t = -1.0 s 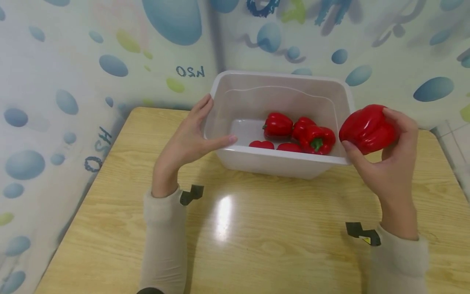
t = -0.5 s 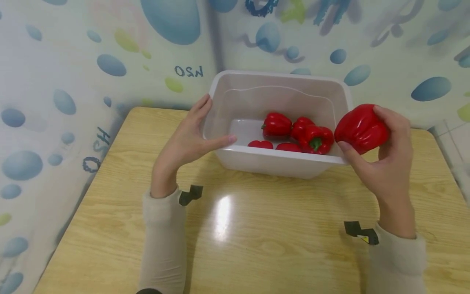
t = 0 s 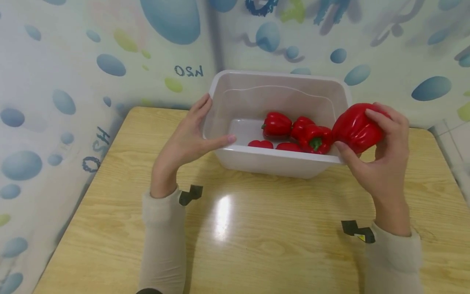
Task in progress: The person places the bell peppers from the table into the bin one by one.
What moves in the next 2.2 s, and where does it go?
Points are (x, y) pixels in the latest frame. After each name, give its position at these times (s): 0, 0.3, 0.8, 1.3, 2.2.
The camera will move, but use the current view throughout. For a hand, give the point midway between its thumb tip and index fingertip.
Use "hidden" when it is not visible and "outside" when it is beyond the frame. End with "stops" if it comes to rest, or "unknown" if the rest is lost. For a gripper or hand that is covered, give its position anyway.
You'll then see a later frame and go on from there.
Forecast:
large red bell pepper: (358, 128) (353, 129) (314, 139) stops
right hand: (350, 128) (347, 127) (349, 125) (359, 119) (369, 119)

